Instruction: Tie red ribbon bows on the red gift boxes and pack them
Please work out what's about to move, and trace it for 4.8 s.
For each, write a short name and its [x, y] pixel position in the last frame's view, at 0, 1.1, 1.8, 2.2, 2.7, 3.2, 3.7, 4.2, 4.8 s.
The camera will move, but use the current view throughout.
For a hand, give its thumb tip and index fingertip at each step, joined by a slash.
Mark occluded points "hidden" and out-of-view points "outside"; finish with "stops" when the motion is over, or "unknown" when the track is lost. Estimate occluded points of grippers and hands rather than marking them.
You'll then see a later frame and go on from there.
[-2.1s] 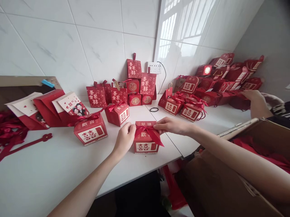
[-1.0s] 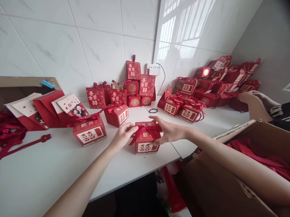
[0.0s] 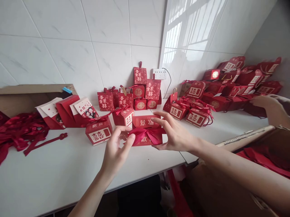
left hand: [132, 135]/[130, 132] [139, 151]/[132, 142] [128, 145]/[134, 142] [134, 141]/[138, 143] [132, 131]/[134, 127] [131, 129]/[135, 125] [139, 134]/[142, 134] [136, 138]/[139, 134] [134, 133]/[136, 132]
right hand: [153, 143]/[150, 120] [153, 144]/[150, 120] [153, 144]/[152, 118] [153, 147]/[149, 121] [153, 148]/[150, 120] stops

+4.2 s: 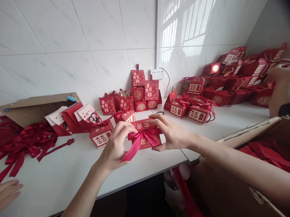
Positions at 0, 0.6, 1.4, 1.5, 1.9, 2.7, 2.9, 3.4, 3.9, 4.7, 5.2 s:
red gift box with ribbon bow: [146, 134] [146, 132] [145, 132] [146, 134] [146, 134] [145, 135] [148, 145] [149, 149] [151, 144] stops
left hand: [135, 139]/[137, 134] [133, 134]/[134, 133] [130, 136]/[131, 132] [131, 135]/[131, 132] [132, 135]/[135, 133] [132, 128]/[130, 136] [133, 132]/[130, 143] [139, 133]/[137, 143] [145, 129]/[138, 139] [144, 131]/[139, 142] [145, 139]/[141, 136]
right hand: [154, 149]/[146, 122] [153, 149]/[147, 121] [153, 149]/[147, 120] [153, 149]/[147, 120] [153, 150]/[147, 120] [154, 152]/[146, 122] [156, 154]/[147, 127] [145, 153]/[143, 144] [151, 150]/[154, 152] [152, 150]/[149, 149] [154, 154]/[154, 153]

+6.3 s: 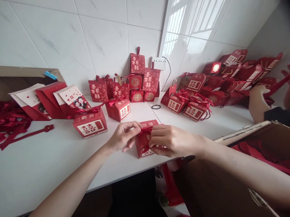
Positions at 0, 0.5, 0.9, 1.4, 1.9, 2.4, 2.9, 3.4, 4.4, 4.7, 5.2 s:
left hand: [141, 129]/[139, 134] [139, 124]/[136, 131] [141, 129]/[138, 131] [137, 128]/[139, 127] [139, 125]/[138, 125] [140, 129]/[141, 126] [135, 123]/[140, 122] [136, 126]/[139, 123] [147, 128]/[147, 131] stops
right hand: [152, 148]/[152, 150] [152, 148]/[152, 150] [151, 149]/[153, 151] [159, 153]/[158, 158] [163, 152]/[163, 158] [152, 140]/[148, 138] [152, 142]/[138, 135] [153, 152]/[145, 145] [152, 149]/[155, 155] [154, 150]/[157, 156] [156, 152]/[159, 159]

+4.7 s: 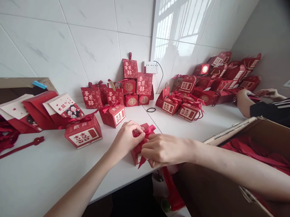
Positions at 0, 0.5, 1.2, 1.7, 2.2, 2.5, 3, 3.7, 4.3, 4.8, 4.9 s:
red gift box with ribbon bow: [142, 143] [142, 143] [145, 144] [145, 143] [144, 144] [143, 143] [144, 143] [146, 143] [146, 142] stops
left hand: [142, 133]/[142, 136] [143, 133]/[143, 135] [144, 133]/[143, 134] [144, 133]/[143, 135] [140, 132]/[141, 128] [131, 132]/[128, 137] [133, 130]/[129, 140] [135, 131]/[131, 141] [136, 130]/[131, 141] [139, 128]/[133, 138] [140, 128]/[135, 136]
right hand: [149, 155]/[152, 160] [151, 157]/[155, 163] [149, 133]/[160, 136] [156, 140]/[167, 144] [150, 116]/[160, 132] [147, 127]/[158, 133] [150, 129]/[158, 134] [152, 118]/[152, 119] [147, 148]/[152, 150] [149, 161]/[155, 166] [149, 166]/[157, 168]

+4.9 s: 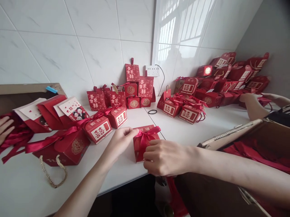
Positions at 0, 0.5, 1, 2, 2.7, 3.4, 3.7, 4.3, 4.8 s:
red gift box with ribbon bow: [146, 143] [146, 139] [142, 130] [247, 167] outside outside outside hidden outside
left hand: [138, 129]/[134, 137] [136, 130]/[133, 140] [155, 153]/[152, 165] unknown
right hand: [146, 166]/[154, 167] [154, 150]/[146, 117] [153, 139]/[151, 114] [288, 147]/[249, 164] unknown

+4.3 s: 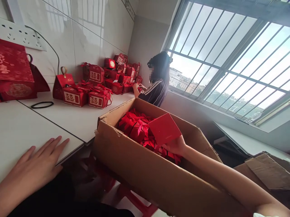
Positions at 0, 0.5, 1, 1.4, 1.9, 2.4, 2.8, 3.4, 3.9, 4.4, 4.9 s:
red gift box with ribbon bow: [164, 130] [156, 140] hidden hidden hidden hidden hidden hidden hidden hidden hidden
red gift box with ribbon bow: hidden hidden hidden hidden hidden outside [9, 129] outside outside outside outside
left hand: [54, 159]/[65, 142] [55, 161]/[66, 142] [63, 166]/[70, 145] unknown
right hand: [172, 126]/[159, 131] [159, 144]/[161, 133] [153, 138]/[156, 129] [97, 128]/[94, 119] outside outside/[7, 116] [21, 139]/[24, 106] outside/[3, 113] [27, 155]/outside [24, 156]/outside [20, 157]/outside

